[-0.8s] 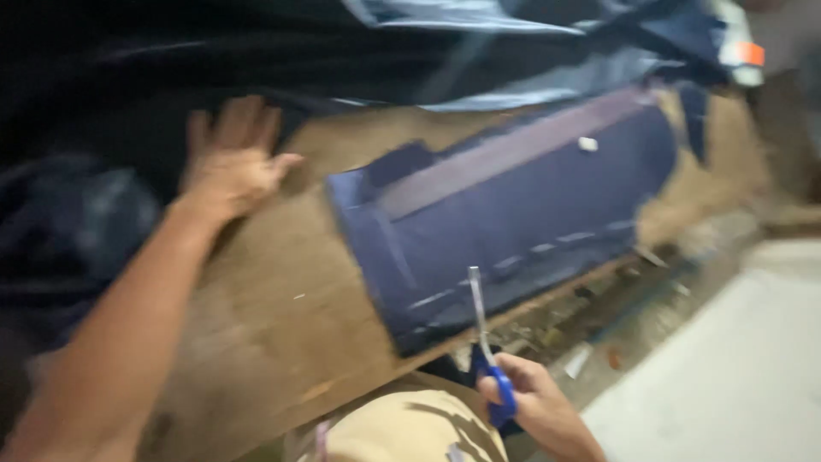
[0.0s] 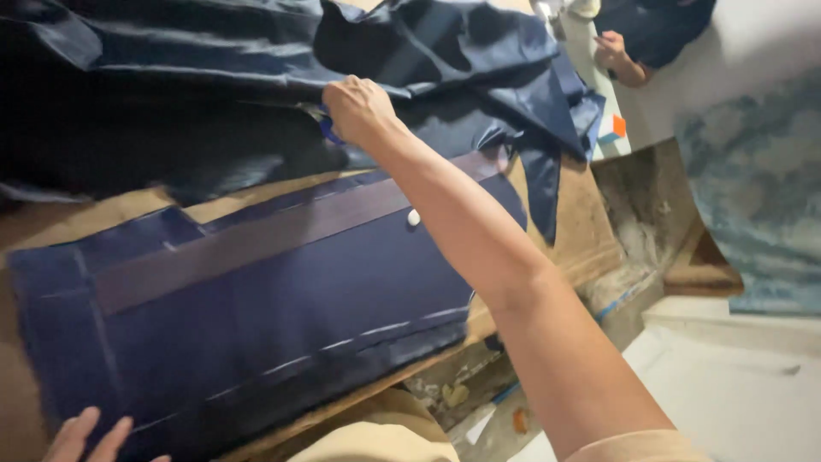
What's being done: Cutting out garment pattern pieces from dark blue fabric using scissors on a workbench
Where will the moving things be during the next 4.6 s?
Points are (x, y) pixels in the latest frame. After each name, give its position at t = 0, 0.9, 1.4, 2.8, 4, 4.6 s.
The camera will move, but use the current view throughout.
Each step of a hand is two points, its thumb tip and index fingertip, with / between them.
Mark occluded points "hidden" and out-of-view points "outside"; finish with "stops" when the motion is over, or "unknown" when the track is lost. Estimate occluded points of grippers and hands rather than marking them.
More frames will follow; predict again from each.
navy chalk-marked fabric panel: (269, 308) (322, 279) (316, 305) (344, 279) (287, 291) (277, 292)
long translucent ruler: (308, 225) (308, 225) (308, 225) (308, 225) (269, 239) (255, 238)
narrow navy fabric offcut: (295, 391) (295, 391) (317, 394) hidden hidden hidden
right hand: (347, 125)/(344, 118) (411, 223)/(414, 208) (467, 243)/(464, 231) (423, 228)/(419, 220) (191, 228)/(197, 222) (207, 250)/(205, 250)

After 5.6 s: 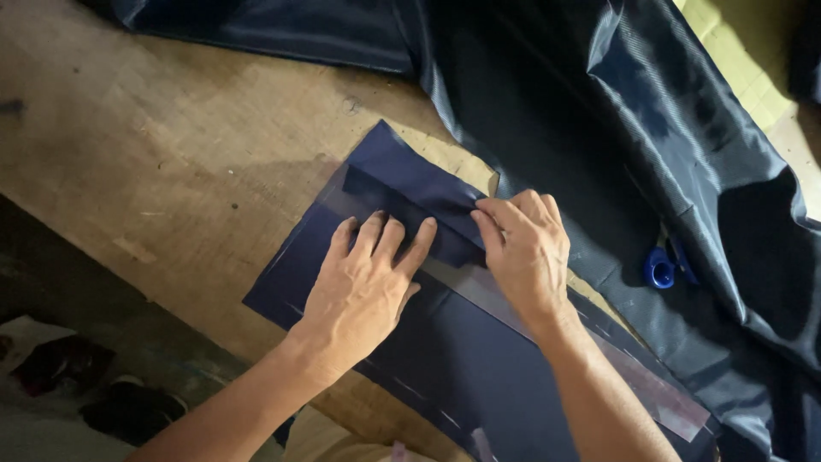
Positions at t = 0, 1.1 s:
right hand: (475, 213)/(480, 205) (430, 182)/(417, 173)

